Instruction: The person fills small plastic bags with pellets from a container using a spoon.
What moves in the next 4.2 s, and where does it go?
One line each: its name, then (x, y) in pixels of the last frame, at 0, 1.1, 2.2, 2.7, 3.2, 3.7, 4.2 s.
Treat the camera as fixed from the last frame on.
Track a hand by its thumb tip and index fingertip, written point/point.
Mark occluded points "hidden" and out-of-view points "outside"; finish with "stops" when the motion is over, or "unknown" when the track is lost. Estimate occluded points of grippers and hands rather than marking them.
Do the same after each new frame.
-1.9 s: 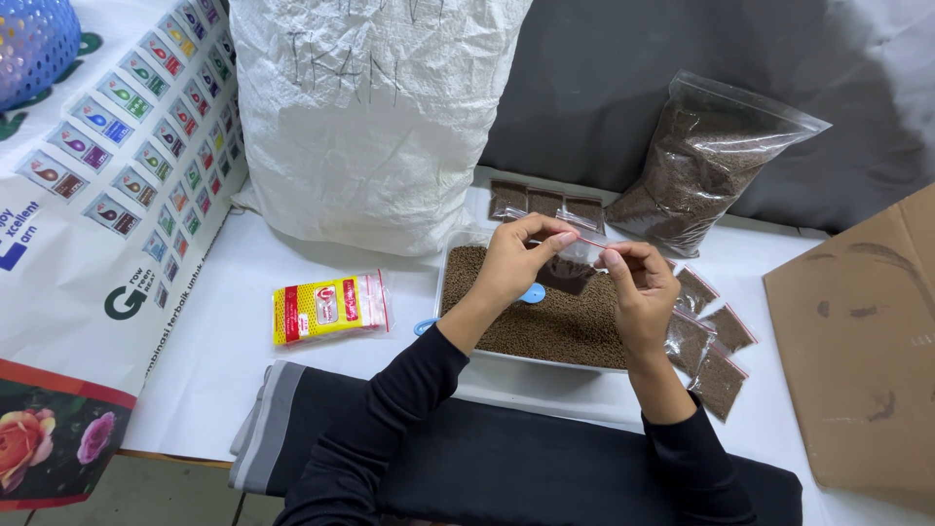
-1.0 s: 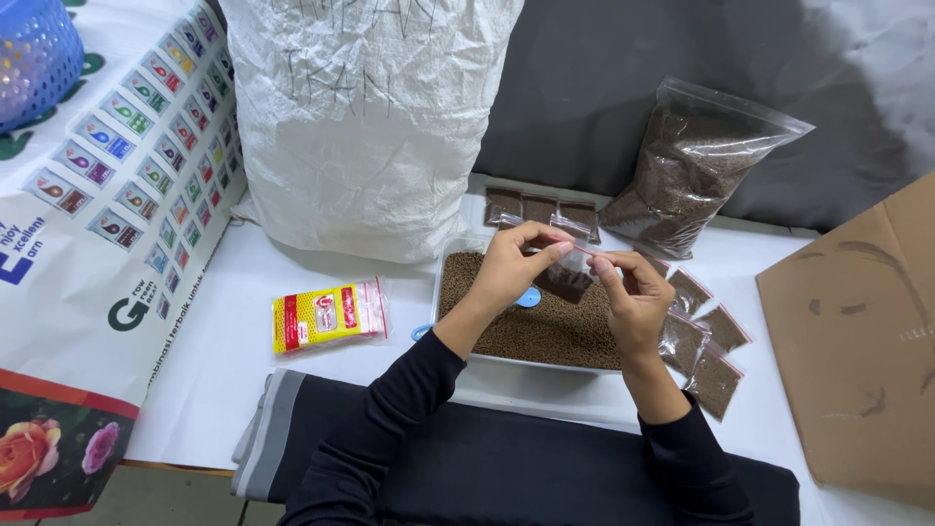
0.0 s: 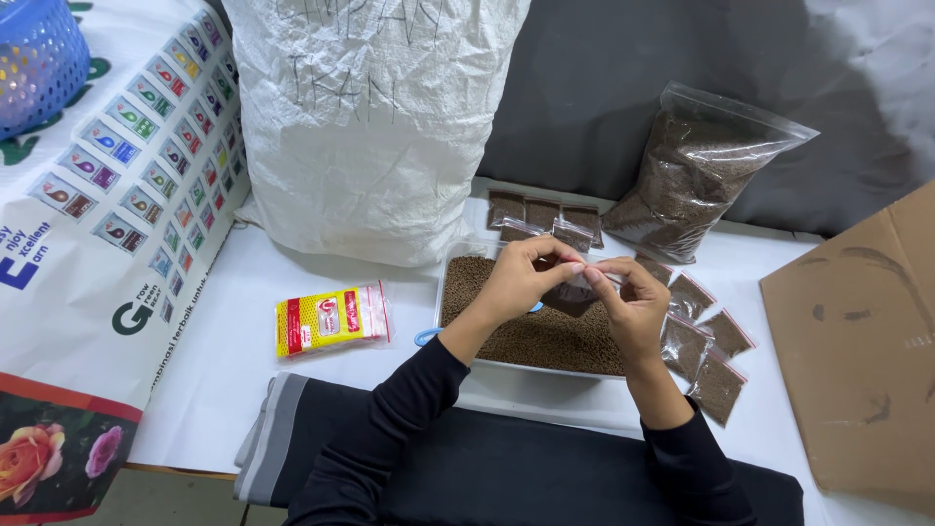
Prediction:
small zip bag of brown pellets: (576, 289) (569, 275) (597, 245) (602, 230) (584, 237) (585, 230) (591, 237)
left hand: (583, 265)/(583, 255) (572, 248)/(576, 239) (574, 268)/(570, 247) (588, 227)/(583, 236) (567, 206)/(565, 233) (570, 206)/(570, 232) (577, 211)/(577, 235)
right hand: (586, 270)/(592, 266) (604, 258)/(600, 263) (576, 276)/(583, 269) (606, 234)/(600, 230) (599, 222)/(576, 221) (599, 225)/(581, 237) (605, 229)/(589, 243)

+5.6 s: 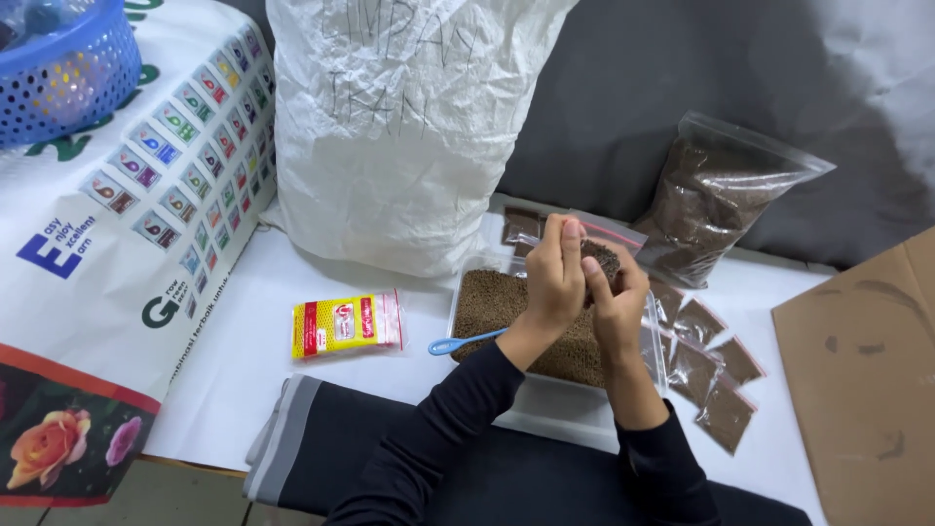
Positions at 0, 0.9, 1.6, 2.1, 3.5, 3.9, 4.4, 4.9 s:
small zip bag of brown pellets: (602, 256) (617, 229) (597, 231) (602, 242) (618, 255) (612, 252) (609, 245) (617, 255)
left hand: (565, 222)/(581, 238) (599, 253)/(592, 224) (590, 235)/(582, 221) (600, 246)/(589, 229) (607, 236)/(604, 241) (593, 219)/(595, 248) (581, 219)/(596, 241) (597, 224)/(602, 250)
right hand: (588, 253)/(584, 238) (627, 247)/(625, 239) (602, 245)/(601, 234) (613, 242)/(607, 238) (638, 252)/(614, 259) (636, 253)/(608, 269) (590, 251)/(593, 257) (646, 241)/(622, 238)

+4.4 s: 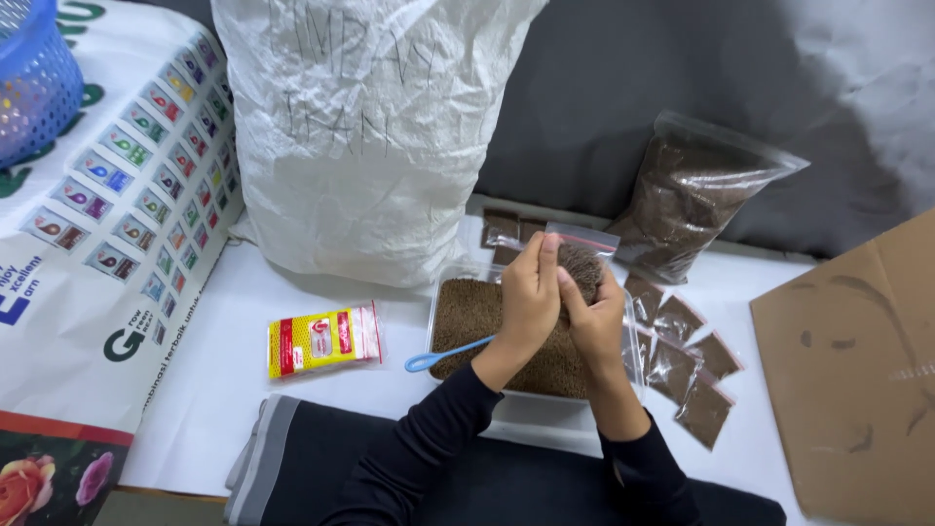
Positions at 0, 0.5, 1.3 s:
small zip bag of brown pellets: (579, 266) (587, 277) (575, 286)
right hand: (560, 272)/(564, 277) (615, 262)/(593, 257) (604, 260)/(581, 272)

